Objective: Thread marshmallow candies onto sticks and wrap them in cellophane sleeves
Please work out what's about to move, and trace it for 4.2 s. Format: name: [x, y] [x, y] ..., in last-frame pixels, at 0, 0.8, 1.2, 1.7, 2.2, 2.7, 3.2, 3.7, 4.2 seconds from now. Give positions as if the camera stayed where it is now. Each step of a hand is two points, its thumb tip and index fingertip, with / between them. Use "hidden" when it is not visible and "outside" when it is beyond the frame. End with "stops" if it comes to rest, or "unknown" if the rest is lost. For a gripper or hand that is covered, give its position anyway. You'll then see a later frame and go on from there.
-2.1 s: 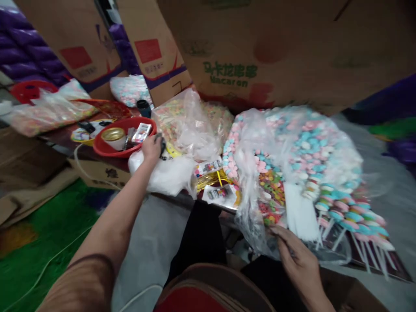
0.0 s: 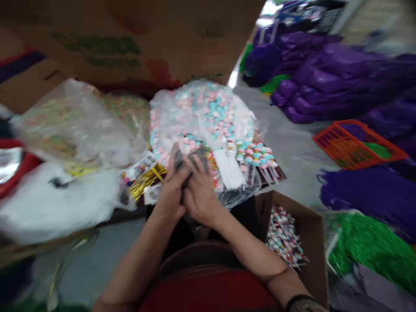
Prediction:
dark gray striped cloth: [190, 165] [106, 165] [71, 165] stops
clear printed cellophane sleeve: hidden hidden hidden [176, 186] [191, 183] [200, 188] [205, 187] [197, 181] [192, 176]
right hand: [183, 190]/[175, 172] [197, 192]/[187, 183] [197, 194]/[188, 190] [201, 193]/[192, 191] [190, 180]/[192, 186] [208, 180]/[212, 192] [211, 178]/[219, 196] [230, 168]/[231, 180] [234, 161]/[233, 164]

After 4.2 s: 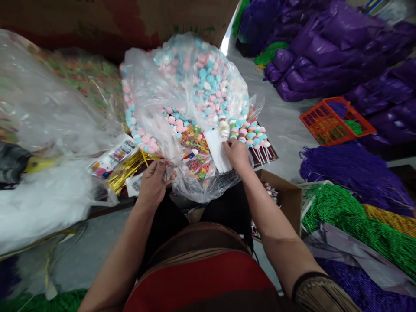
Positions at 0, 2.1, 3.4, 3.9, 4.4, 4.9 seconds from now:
clear printed cellophane sleeve: [178, 163] [171, 174] [184, 185] [183, 187] [173, 181] [180, 186]
pastel marshmallow skewer: [224, 128] [198, 172] [196, 185] [195, 181] [186, 170] [182, 175]
left hand: [165, 161]/[168, 166] [163, 168]/[173, 165] [181, 177]/[177, 183] [181, 177]/[178, 185] [168, 165]/[171, 167] [175, 167]/[185, 163]
right hand: [224, 142]/[223, 146] [221, 179]/[219, 181] [205, 188]/[201, 190] [209, 185]/[197, 179] [214, 188]/[210, 187] [203, 205]/[195, 198]

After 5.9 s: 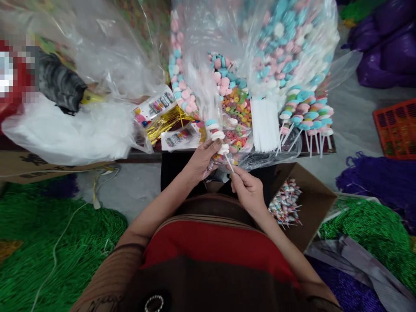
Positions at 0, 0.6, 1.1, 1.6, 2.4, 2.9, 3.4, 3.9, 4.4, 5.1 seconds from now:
clear printed cellophane sleeve: [217, 156] [222, 151] [223, 151] [226, 153] [223, 140] [216, 136] [212, 143] [211, 145] [214, 144] [228, 150]
pastel marshmallow skewer: [218, 138] [246, 94] [236, 104] [228, 112] [257, 119] [249, 138] [247, 144] [244, 148] [252, 147] [205, 122]
left hand: [223, 138]/[227, 141] [195, 121]/[212, 133] [207, 140]/[216, 139] [228, 157]/[220, 151] [208, 137]/[204, 141] [199, 131]/[195, 135] [195, 137]/[195, 140] [200, 139]/[198, 141] [200, 139]/[199, 141] [229, 145]/[225, 145]
right hand: [231, 175]/[224, 165] [253, 144]/[245, 142] [247, 141]/[240, 143] [241, 144]/[235, 147] [271, 145]/[262, 144] [270, 154]/[263, 151] [278, 155]/[271, 152] [281, 156]/[274, 155] [285, 159]/[280, 157] [241, 135]/[236, 134]

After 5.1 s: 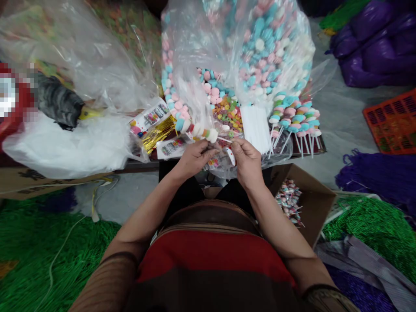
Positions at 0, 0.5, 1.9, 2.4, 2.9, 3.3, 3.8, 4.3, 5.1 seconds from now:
clear printed cellophane sleeve: [220, 156] [221, 151] [219, 153] [218, 152] [211, 144] [211, 145] [213, 149] [212, 151] [201, 144]
pastel marshmallow skewer: [197, 131] [205, 119] [207, 109] [230, 99] [208, 111] [213, 110] [205, 116] [186, 137] [232, 147]
left hand: [221, 151]/[217, 151] [213, 151]/[205, 162] [220, 152]/[215, 148] [197, 130]/[193, 149] [196, 141]/[198, 153] [196, 145]/[197, 155] [202, 147]/[198, 158] [201, 143]/[200, 152] [180, 129]/[186, 150]
right hand: [231, 141]/[227, 140] [237, 138]/[231, 136] [237, 133]/[230, 134] [258, 132]/[249, 136] [240, 138]/[234, 138] [240, 138]/[233, 140] [235, 141]/[229, 143] [223, 145]/[219, 148] [273, 164]/[265, 161]

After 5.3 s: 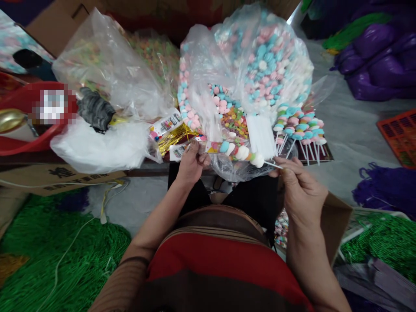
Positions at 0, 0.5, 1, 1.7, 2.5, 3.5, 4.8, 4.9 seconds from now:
clear printed cellophane sleeve: [213, 148] [217, 154] [217, 149] [217, 138] [231, 113] [225, 150] [214, 132] [220, 132]
pastel marshmallow skewer: [241, 153] [240, 160] [233, 155] [230, 149] [238, 138] [227, 160] [215, 134] [220, 133]
left hand: [195, 138]/[198, 151] [203, 143]/[203, 154] [204, 138]/[204, 150] [208, 127]/[208, 121] [262, 143]/[254, 125] [218, 135]/[227, 114] [231, 159]/[232, 153] [229, 156]/[226, 159]
right hand: [283, 168]/[276, 168] [278, 169]/[277, 167] [268, 166]/[263, 179] [251, 165]/[246, 162] [247, 171]/[238, 168] [240, 184]/[225, 181] [229, 166]/[223, 173] [230, 164]/[224, 170]

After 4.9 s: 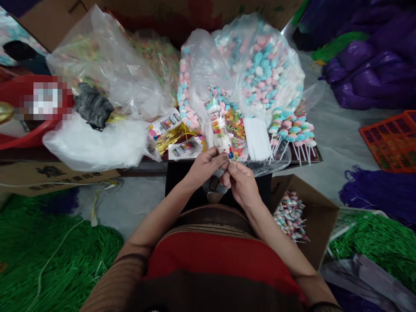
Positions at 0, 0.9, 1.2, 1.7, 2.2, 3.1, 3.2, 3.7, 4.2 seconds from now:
clear printed cellophane sleeve: [220, 132] [214, 133] [215, 137] [227, 155] [228, 158] [225, 160] [225, 160] [202, 131] [203, 134]
pastel marshmallow skewer: [220, 133] [214, 136] [216, 140] [226, 157] [228, 160] [224, 162] [225, 162] [202, 131] [203, 135]
left hand: [229, 154]/[225, 158] [234, 146]/[236, 143] [230, 154]/[235, 159] [237, 174]/[231, 187] [238, 177]/[230, 192] [235, 176]/[232, 190] [236, 174]/[230, 191] [220, 139]/[226, 146] [233, 155]/[238, 167]
right hand: [229, 162]/[223, 169] [222, 166]/[218, 176] [216, 171]/[215, 182] [231, 147]/[229, 134] [234, 150]/[233, 142] [231, 151]/[230, 151] [230, 152]/[229, 151] [239, 154]/[233, 153] [223, 167]/[217, 172]

